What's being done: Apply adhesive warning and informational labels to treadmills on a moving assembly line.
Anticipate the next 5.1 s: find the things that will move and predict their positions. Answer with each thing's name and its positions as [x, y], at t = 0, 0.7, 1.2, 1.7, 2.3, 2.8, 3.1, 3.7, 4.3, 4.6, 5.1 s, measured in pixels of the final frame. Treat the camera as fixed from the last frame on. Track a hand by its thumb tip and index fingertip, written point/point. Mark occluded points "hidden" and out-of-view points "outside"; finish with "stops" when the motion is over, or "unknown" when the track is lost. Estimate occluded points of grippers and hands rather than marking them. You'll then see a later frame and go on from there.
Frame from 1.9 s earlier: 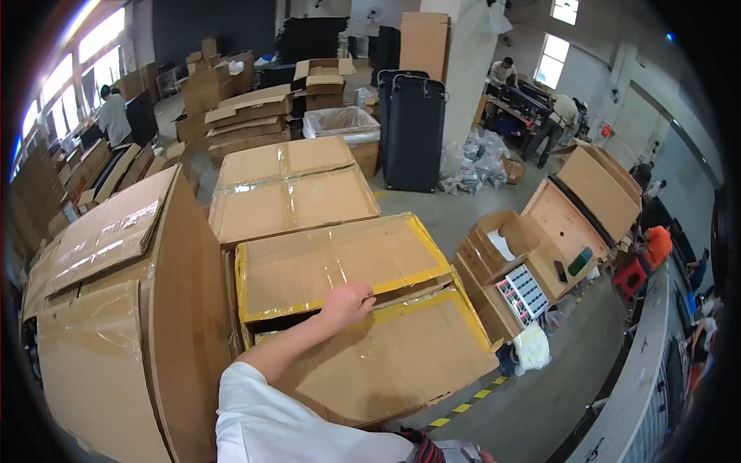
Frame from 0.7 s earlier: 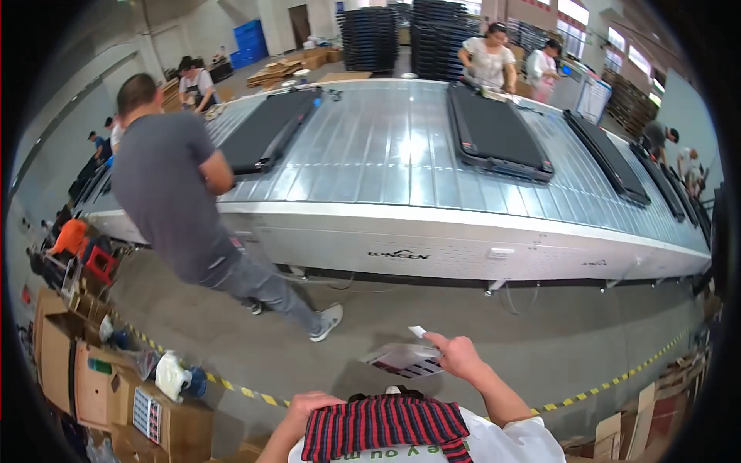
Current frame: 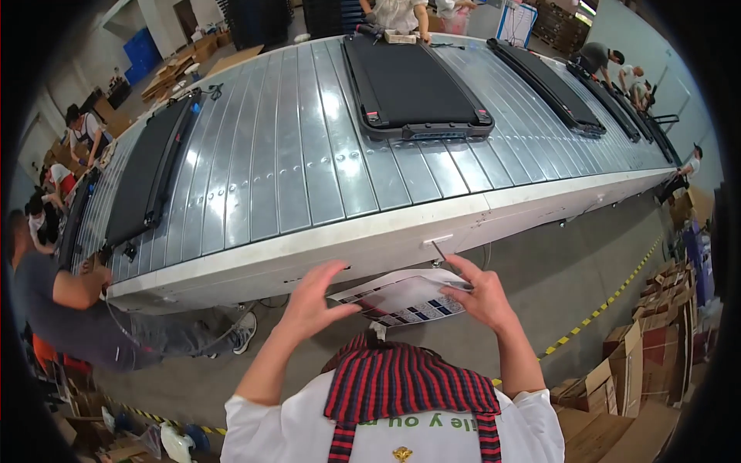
bunch of label sheets: [403, 297] [486, 220] [492, 170] [495, 146] [496, 143] [470, 127] stops
red and black warning label: [439, 249] [494, 179] [570, 110] [577, 69] [511, 83] [477, 105] stops
left hand: [354, 310]/[342, 266] [472, 216]/[469, 217] [474, 167]/[473, 166] [481, 148]/[486, 143] [480, 143]/[482, 137] [469, 124]/[468, 124] stops
right hand: [446, 292]/[447, 257] [499, 217]/[500, 190] [571, 130]/[573, 124] [569, 70]/[559, 62] [512, 89]/[511, 91] [477, 107]/[479, 110] stops

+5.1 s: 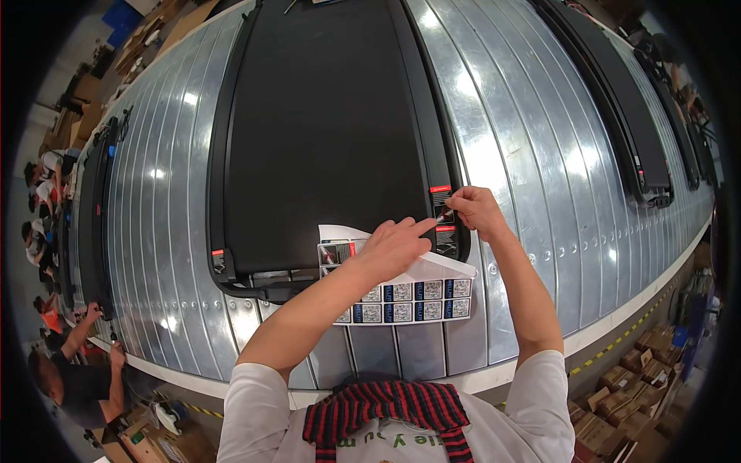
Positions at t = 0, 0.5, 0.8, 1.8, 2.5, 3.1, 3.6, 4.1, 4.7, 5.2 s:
bunch of label sheets: [399, 289] [397, 287] [395, 287] [302, 359] [178, 393] [167, 398] [196, 373] [220, 377] [217, 353] [214, 312]
blue and white QR label: hidden hidden hidden hidden hidden [161, 396] [176, 373] [177, 372] [208, 293] [237, 229]
left hand: [413, 255]/[414, 254] [416, 257]/[415, 256] [417, 258]/[416, 254] [259, 344]/[269, 322] [159, 376]/[167, 363] [153, 381]/[153, 362] [159, 352]/[167, 337] [201, 349]/[205, 340] [219, 334]/[224, 326] [228, 292]/[228, 288]
right hand: [447, 199]/[452, 205] [448, 200]/[452, 206] [443, 206]/[460, 194] [332, 348]/[323, 332] [177, 388]/[168, 379] [161, 396]/[152, 388] [186, 384]/[191, 384] [185, 374]/[184, 367] [211, 296]/[217, 299] [241, 226]/[246, 231]

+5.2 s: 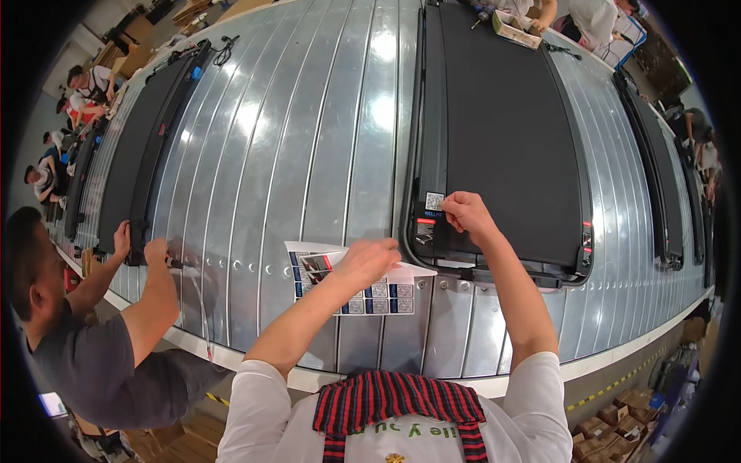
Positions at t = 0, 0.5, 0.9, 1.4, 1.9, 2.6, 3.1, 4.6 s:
bunch of label sheets: [361, 289] [363, 280] [363, 274] [367, 264] [366, 265] [365, 262] [364, 261] [244, 343]
left hand: [393, 269]/[391, 264] [395, 253]/[394, 253] [397, 250]/[396, 249] [407, 245]/[404, 241] [407, 244]/[406, 243] [410, 245]/[406, 246] [410, 246]/[406, 245] [203, 336]/[207, 311]
right hand: [442, 203]/[446, 210] [438, 204]/[440, 210] [438, 205]/[440, 211] [439, 205]/[441, 211] [439, 206]/[440, 211] [440, 207]/[441, 211] [441, 207]/[442, 210] [280, 319]/[279, 319]

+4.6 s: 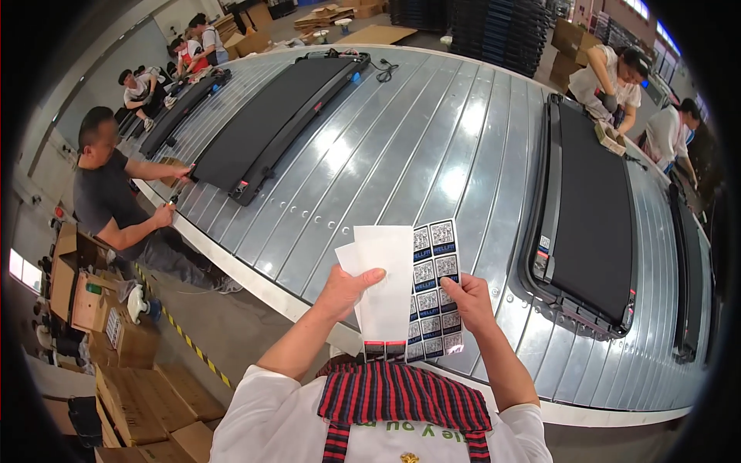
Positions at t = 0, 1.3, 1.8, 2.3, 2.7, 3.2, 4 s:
bunch of label sheets: [405, 293] [262, 234] [267, 222] [258, 192] [233, 189] [215, 180] [219, 178]
red and black warning label: hidden hidden [283, 227] [252, 219] [232, 214] [213, 205] [221, 187]
left hand: [378, 268]/[382, 252] [239, 221]/[253, 213] [259, 208]/[269, 207] [258, 203]/[266, 204] [229, 198]/[240, 198] [209, 191]/[220, 191] [213, 170]/[221, 168]
right hand: [449, 281]/[442, 283] [269, 269]/[274, 263] [281, 198]/[283, 198] [258, 220]/[262, 218] [234, 214]/[237, 214] [216, 206]/[219, 206] [225, 188]/[226, 191]

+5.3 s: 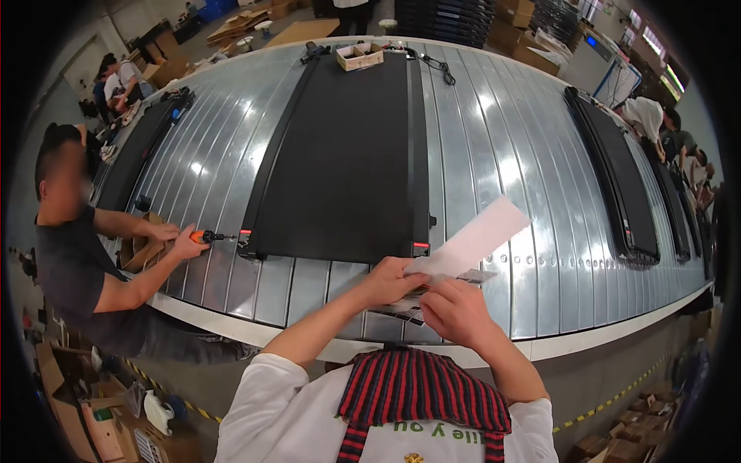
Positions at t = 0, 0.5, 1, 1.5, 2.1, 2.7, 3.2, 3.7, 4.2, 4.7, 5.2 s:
bunch of label sheets: [438, 269] [342, 292] [363, 278] [365, 279] [362, 279] [362, 280] [363, 280] [379, 277] [326, 258] [220, 252] [179, 237]
red and black warning label: [419, 294] [442, 234] [422, 239] [421, 241] [422, 239] [422, 238] [422, 238] [421, 228] stops
left hand: [425, 276]/[428, 270] [356, 292]/[361, 292] [386, 275]/[390, 274] [386, 273]/[394, 270] [385, 272]/[393, 271] [387, 273]/[392, 273] [390, 272]/[393, 273] [361, 265]/[364, 260] [298, 249]/[305, 236] [201, 252]/[217, 232] [172, 252]/[189, 233]
right hand: [429, 306]/[428, 304] [452, 237]/[452, 239] [429, 239]/[428, 240] [427, 239]/[428, 242] [427, 237]/[428, 241] [428, 238]/[429, 243] [426, 241]/[433, 243] [417, 222]/[434, 229] [374, 247]/[364, 243] [257, 247]/[257, 227] [186, 258]/[192, 245]

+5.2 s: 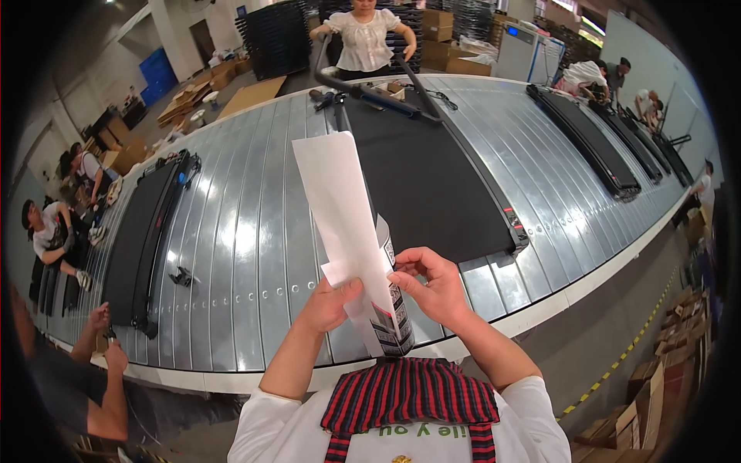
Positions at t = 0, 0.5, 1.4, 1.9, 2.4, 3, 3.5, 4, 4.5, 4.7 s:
bunch of label sheets: [365, 260] [334, 267] [364, 266] [376, 272] [355, 287] [333, 300] [336, 297] [333, 294] stops
blue and white QR label: hidden [368, 266] [427, 229] [356, 275] [383, 266] [381, 250] stops
left hand: [356, 282]/[367, 257] [334, 293]/[343, 262] [341, 253]/[346, 249] [375, 265]/[377, 268] [352, 279]/[349, 279] [354, 299]/[358, 300] [358, 296]/[361, 294] [360, 293]/[362, 293] stops
right hand: [394, 277]/[396, 261] [368, 282]/[367, 272] [436, 241]/[435, 244] [376, 265]/[373, 259] [397, 265]/[398, 264] [388, 247]/[391, 251] stops

